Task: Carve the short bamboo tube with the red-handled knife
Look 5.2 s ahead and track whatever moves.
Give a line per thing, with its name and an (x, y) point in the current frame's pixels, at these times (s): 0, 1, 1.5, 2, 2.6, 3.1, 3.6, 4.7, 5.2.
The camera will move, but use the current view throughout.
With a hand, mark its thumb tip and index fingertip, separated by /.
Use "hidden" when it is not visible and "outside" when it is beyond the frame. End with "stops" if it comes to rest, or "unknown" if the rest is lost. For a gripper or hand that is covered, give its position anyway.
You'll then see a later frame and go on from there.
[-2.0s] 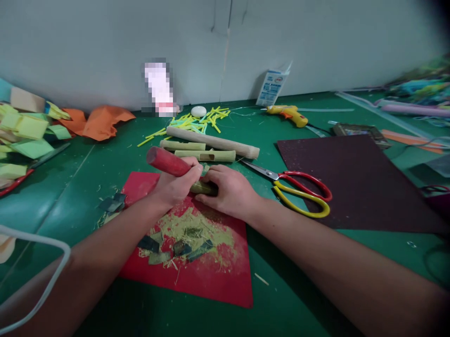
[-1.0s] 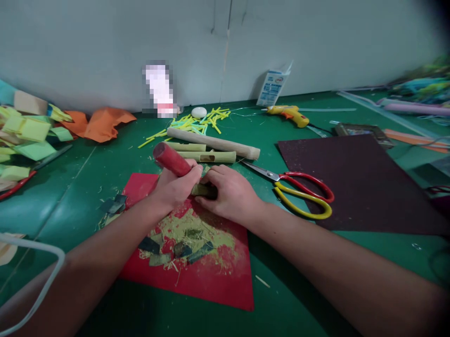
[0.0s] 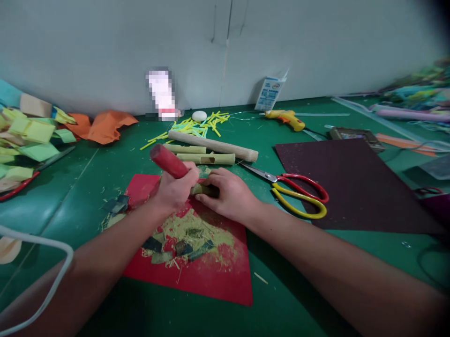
red-handled knife: (174, 166) (174, 170) (179, 168) (174, 163) (181, 168) (176, 169) (181, 170) (174, 166) (183, 172)
left hand: (195, 174)/(188, 181) (197, 177)/(188, 185) (200, 173)/(192, 183) (196, 175)/(189, 183) (201, 174)/(195, 183) (196, 175)/(191, 183) (202, 175)/(195, 185) (198, 175)/(189, 185) (205, 174)/(198, 185)

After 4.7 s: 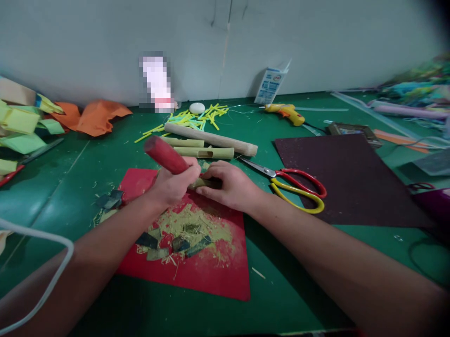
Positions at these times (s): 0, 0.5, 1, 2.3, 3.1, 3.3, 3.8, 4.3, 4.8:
red-handled knife: (171, 160) (180, 166) (177, 160) (160, 154) (169, 163) (168, 159) (162, 153) (164, 155) (169, 156)
left hand: (196, 170)/(186, 180) (203, 169)/(196, 180) (201, 167)/(191, 178) (195, 147)/(187, 171) (200, 166)/(198, 168) (200, 161)/(195, 167) (189, 151)/(180, 166) (187, 151)/(181, 165) (192, 153)/(184, 168)
right hand: (197, 191)/(205, 187) (197, 193)/(206, 188) (200, 191)/(208, 186) (207, 190)/(201, 179) (213, 189)/(204, 179) (212, 188)/(204, 179) (213, 185)/(206, 180) (206, 185)/(203, 179) (205, 187)/(203, 179)

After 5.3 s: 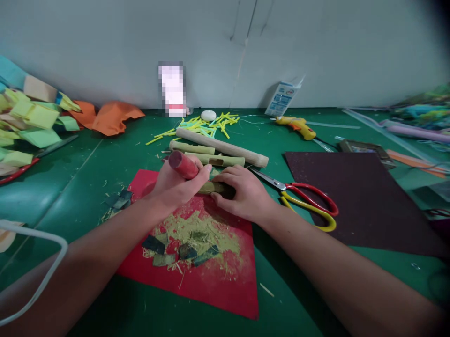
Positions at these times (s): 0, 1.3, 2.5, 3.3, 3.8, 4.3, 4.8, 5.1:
red-handled knife: (187, 168) (191, 165) (223, 166) (225, 162) (218, 166) (226, 158) (233, 160) (233, 162)
short green bamboo tube: (210, 188) (213, 178) (198, 189) (201, 192) stops
left hand: (211, 166)/(200, 180) (215, 167)/(207, 173) (202, 194)/(197, 186) (207, 198)/(200, 189) (210, 197)/(196, 192) (212, 196)/(196, 190) (210, 198)/(194, 190) (209, 197)/(192, 190)
right hand: (214, 194)/(213, 187) (199, 179)/(195, 164) (200, 174)/(203, 178) (199, 171)/(206, 178) (196, 173)/(203, 180) (201, 172)/(209, 179) (209, 154)/(207, 167) (208, 163)/(212, 171)

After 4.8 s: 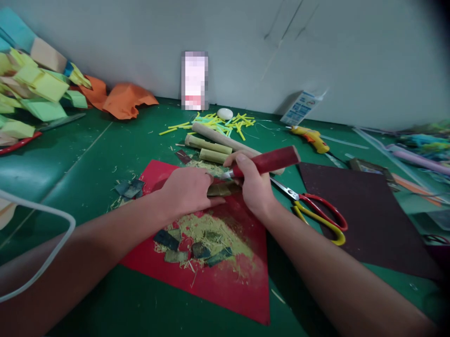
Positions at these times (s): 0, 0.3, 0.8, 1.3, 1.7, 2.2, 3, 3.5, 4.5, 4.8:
red-handled knife: (262, 164) (261, 166) (257, 177) (255, 176) (249, 178) (263, 167) (254, 172) (256, 169) (255, 169) (253, 169)
right hand: (236, 154)/(230, 168) (232, 164)/(235, 172) (228, 173)/(231, 179) (225, 171)/(231, 179) (219, 172)/(227, 181) (235, 162)/(232, 173) (225, 170)/(228, 179) (227, 166)/(228, 175) stops

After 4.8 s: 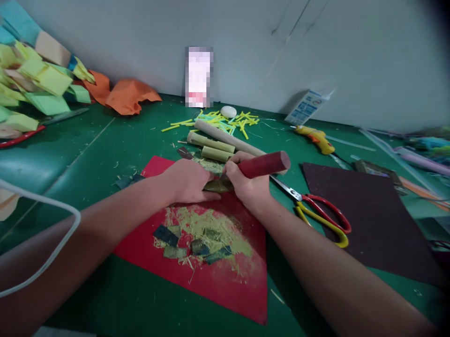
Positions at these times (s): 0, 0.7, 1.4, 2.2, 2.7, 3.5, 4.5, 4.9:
red-handled knife: (255, 168) (258, 166) (250, 166) (251, 167) (250, 164) (253, 165) (250, 167) (247, 161)
left hand: (221, 197)/(204, 185) (220, 195)/(203, 184) (220, 195)/(205, 184) (222, 195)/(206, 186) (221, 195)/(206, 183) (220, 194)/(204, 184) (222, 190)/(206, 179) (223, 189)/(213, 178)

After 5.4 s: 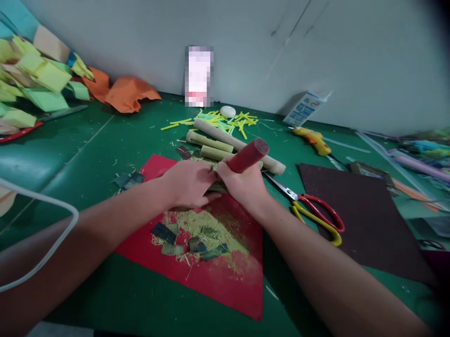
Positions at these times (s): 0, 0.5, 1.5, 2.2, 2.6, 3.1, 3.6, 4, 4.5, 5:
red-handled knife: (243, 160) (247, 162) (258, 159) (247, 162) (253, 160) (260, 159) (251, 157) (267, 162) (237, 188) (186, 133)
left hand: (220, 194)/(215, 179) (223, 195)/(211, 185) (224, 193)/(207, 185) (223, 195)/(212, 184) (224, 195)/(209, 184) (224, 196)/(208, 186) (224, 197)/(210, 187) (225, 196)/(205, 181) (240, 197)/(245, 172) (185, 126)/(193, 124)
right hand: (220, 168)/(227, 175) (224, 169)/(230, 176) (231, 167)/(233, 177) (225, 170)/(229, 176) (227, 167)/(232, 174) (230, 169)/(232, 178) (227, 173)/(233, 181) (232, 157)/(230, 169) (214, 184)/(216, 183) (240, 202)/(232, 188)

